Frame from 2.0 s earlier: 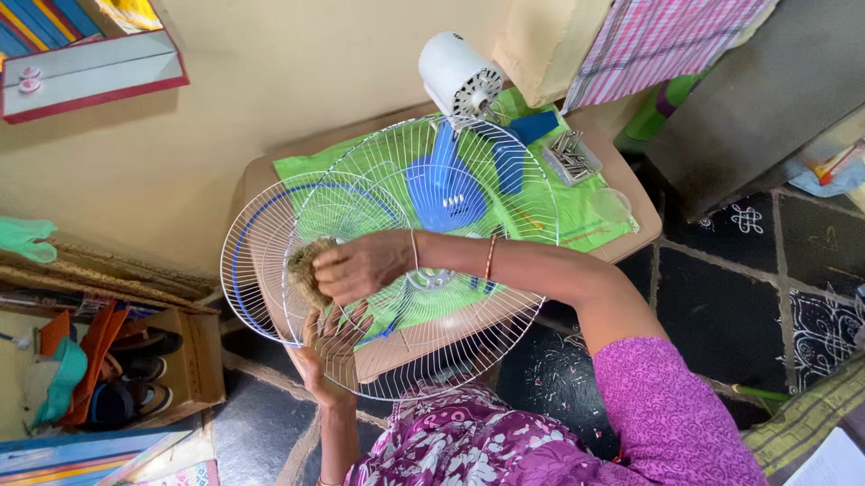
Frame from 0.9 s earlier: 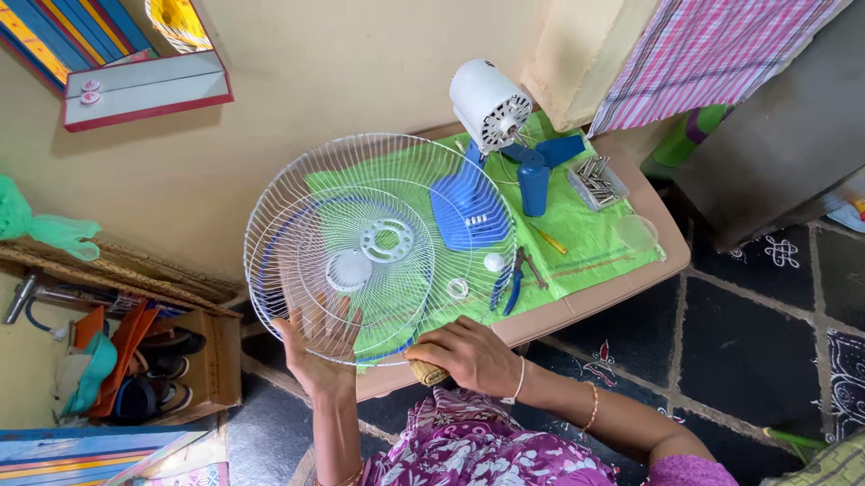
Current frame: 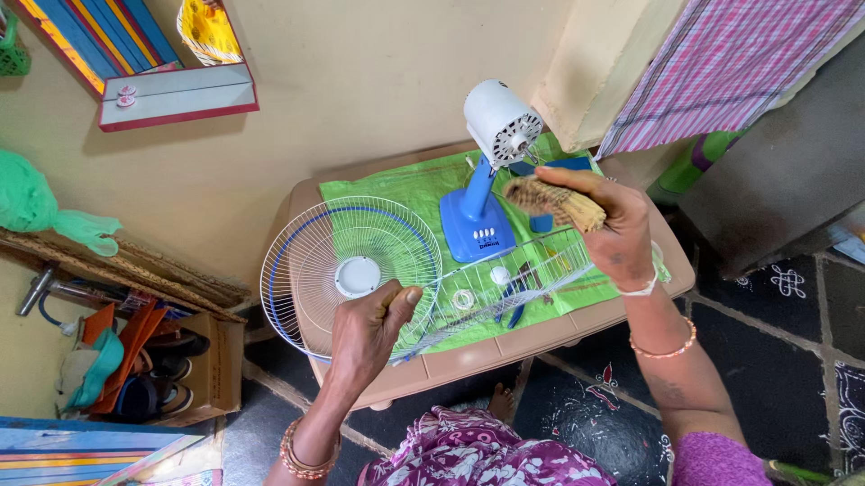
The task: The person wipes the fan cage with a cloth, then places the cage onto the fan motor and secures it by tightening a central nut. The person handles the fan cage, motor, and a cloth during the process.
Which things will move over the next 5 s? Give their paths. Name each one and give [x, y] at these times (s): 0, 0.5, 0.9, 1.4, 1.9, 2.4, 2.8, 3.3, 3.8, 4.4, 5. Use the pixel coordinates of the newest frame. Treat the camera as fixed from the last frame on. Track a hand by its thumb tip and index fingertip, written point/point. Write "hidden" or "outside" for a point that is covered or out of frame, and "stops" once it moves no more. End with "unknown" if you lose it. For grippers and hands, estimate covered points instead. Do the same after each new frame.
white wire rear fan cage: [489, 290] [469, 260] [458, 280] [469, 295] [469, 289] [467, 286] [452, 282] [436, 282] [439, 285] [437, 282] [434, 274]
brown checked wiping cloth: [554, 203] [471, 296] [537, 204] [487, 256] [548, 220] [459, 236] [454, 247] [496, 232] [423, 234] [492, 265] [444, 215]
left hand: [420, 293]/[407, 312] [356, 276]/[375, 299] [365, 283]/[385, 300] [387, 285]/[399, 311] [393, 273]/[404, 291] [393, 262]/[396, 263] [423, 219]/[421, 227] [398, 229]/[389, 231] [394, 234]/[391, 233] [363, 238]/[368, 247] [375, 234]/[380, 249]
right hand: [545, 212]/[532, 179] [468, 307]/[455, 296] [540, 214]/[538, 192] [494, 269]/[480, 255] [550, 229]/[550, 211] [460, 252]/[453, 235] [448, 269]/[439, 260] [503, 238]/[501, 220] [428, 243]/[412, 224] [497, 274]/[492, 253] [450, 224]/[423, 199]

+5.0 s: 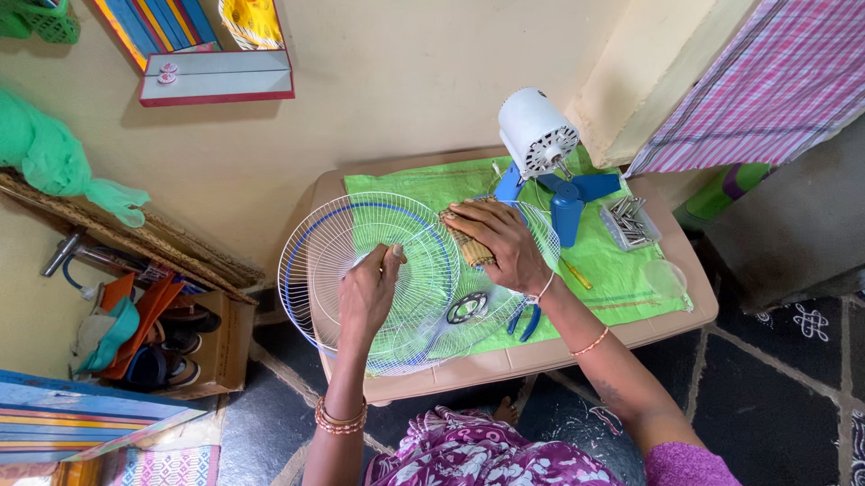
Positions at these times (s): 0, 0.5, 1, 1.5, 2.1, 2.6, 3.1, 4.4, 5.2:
white wire rear fan cage: [453, 293] [452, 301] [446, 297] [436, 303] [449, 299] [437, 297] [437, 307] [453, 303] [432, 311]
brown checked wiping cloth: [469, 235] [473, 270] [524, 232] [440, 249] [532, 264] [449, 266] [530, 248] [477, 234] [444, 318]
left hand: [396, 247]/[398, 261] [400, 240]/[399, 270] [372, 248]/[374, 275] [411, 235]/[402, 246] [386, 240]/[389, 267] [363, 248]/[367, 272] [343, 275]/[351, 298] [368, 257]/[369, 288] [410, 228]/[388, 231]
right hand: [474, 245]/[449, 217] [462, 289]/[450, 277] [532, 240]/[526, 219] [438, 267]/[432, 248] [536, 265]/[535, 247] [446, 287]/[438, 271] [529, 261]/[534, 237] [483, 245]/[467, 224] [443, 337]/[430, 325]

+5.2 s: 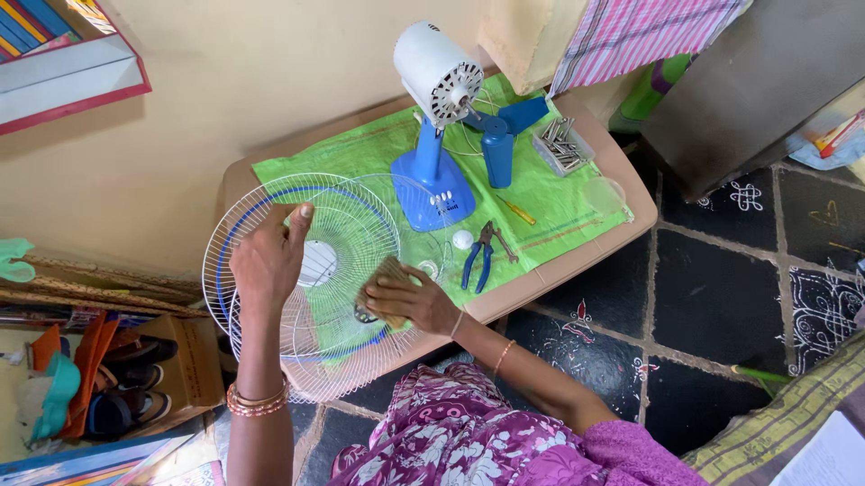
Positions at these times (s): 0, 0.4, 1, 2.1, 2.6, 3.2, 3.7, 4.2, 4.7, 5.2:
white wire rear fan cage: [362, 290] [408, 316] [385, 271] [359, 267] [358, 272] [358, 274] [359, 271] [356, 270] [370, 271] [357, 265]
brown checked wiping cloth: [384, 290] [452, 202] [461, 164] [385, 232] [377, 232] [407, 234] [391, 161] [382, 215] [417, 164] [434, 205]
left hand: [311, 208]/[294, 215] [379, 276]/[342, 260] [359, 273]/[319, 254] [347, 226]/[292, 202] [345, 236]/[290, 210] [339, 237]/[285, 213] [344, 240]/[290, 214] [332, 237]/[277, 214] [333, 242]/[280, 219] [307, 242]/[253, 228]
right hand: [388, 310]/[370, 302] [458, 218]/[455, 194] [464, 168]/[466, 147] [384, 279]/[381, 238] [381, 246]/[372, 217] [425, 211]/[427, 192] [401, 185]/[383, 157] [382, 234]/[369, 208] [428, 176]/[419, 148] [437, 209]/[437, 193]

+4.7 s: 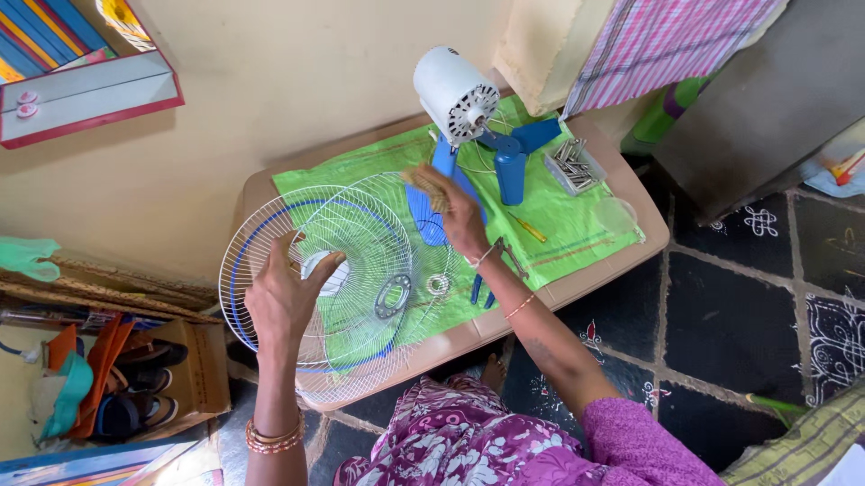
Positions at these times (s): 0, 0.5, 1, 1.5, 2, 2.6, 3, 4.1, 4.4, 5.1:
white wire rear fan cage: [378, 290] [366, 283] [355, 280] [361, 279] [365, 287] [361, 303] [355, 305] [382, 309] [414, 312] [411, 315]
brown checked wiping cloth: [427, 186] [443, 226] [381, 281] [390, 309] [387, 320] [407, 246] [426, 246] [410, 279] [409, 224] [429, 209]
left hand: [344, 261]/[294, 238] [319, 260]/[267, 246] [317, 258]/[266, 242] [322, 258]/[268, 239] [327, 265]/[273, 247] [301, 300]/[255, 287] [289, 308]/[245, 297] [333, 309]/[284, 285] [365, 317]/[320, 278] [355, 325]/[308, 286]
right hand: [437, 198]/[429, 171] [445, 229]/[446, 214] [389, 297]/[383, 281] [392, 320]/[384, 308] [383, 333]/[383, 316] [406, 253]/[409, 237] [417, 244]/[420, 230] [395, 295]/[393, 281] [410, 235]/[409, 214] [426, 235]/[425, 213]

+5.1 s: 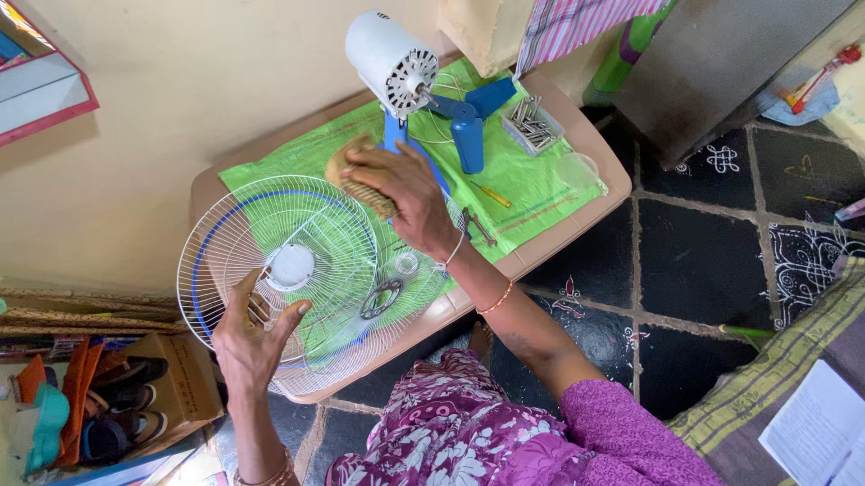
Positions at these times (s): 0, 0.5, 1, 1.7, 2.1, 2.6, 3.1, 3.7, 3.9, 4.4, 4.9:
white wire rear fan cage: [365, 290] [360, 311] [382, 291] [345, 281] [328, 282] [239, 223] [219, 202] [331, 252] [341, 243] [364, 251] [425, 125]
brown checked wiping cloth: [359, 178] [359, 293] [389, 213] [399, 200] [433, 299] [415, 291] [417, 280] [418, 267] stops
left hand: [307, 306]/[254, 274] [289, 266]/[294, 297] [289, 270]/[300, 292] [229, 282]/[253, 303] [206, 312]/[233, 330] [272, 327]/[229, 325] [352, 303]/[344, 290] [416, 289]/[406, 277] [402, 272]/[377, 259] [287, 328]/[233, 349] [326, 198]/[322, 198]
right hand: [363, 206]/[357, 183] [352, 317]/[343, 311] [402, 230]/[389, 213] [407, 217]/[401, 196] [440, 311]/[435, 289] [419, 294]/[418, 272] [396, 260]/[390, 218] [407, 259]/[400, 252] [420, 240]/[410, 237] [477, 180]/[448, 158] [533, 56]/[513, 45]

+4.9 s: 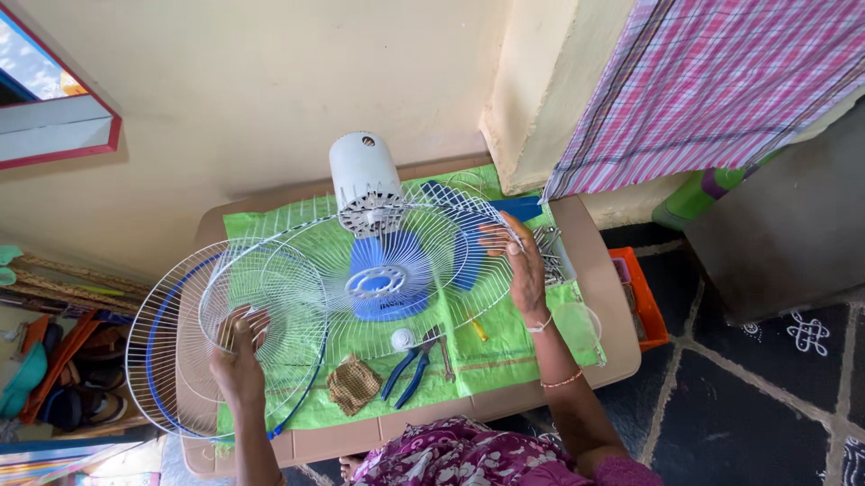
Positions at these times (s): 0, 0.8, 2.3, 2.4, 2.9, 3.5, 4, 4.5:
white wire rear fan cage: [368, 277] [381, 239] [368, 222] [364, 230] [374, 235] [367, 223] [369, 220] [369, 217]
left hand: [241, 322]/[246, 313] [255, 277]/[256, 270] [237, 270]/[240, 261] [244, 284]/[246, 274] [302, 298]/[299, 288] [270, 286]/[275, 279] [274, 284]/[280, 274] [274, 282]/[280, 272]
right hand: [513, 241]/[503, 213] [518, 200]/[508, 180] [506, 183]/[497, 162] [501, 181]/[492, 159] [475, 165]/[466, 142] [462, 142]/[453, 117] [464, 137]/[455, 113] [460, 134]/[452, 111]

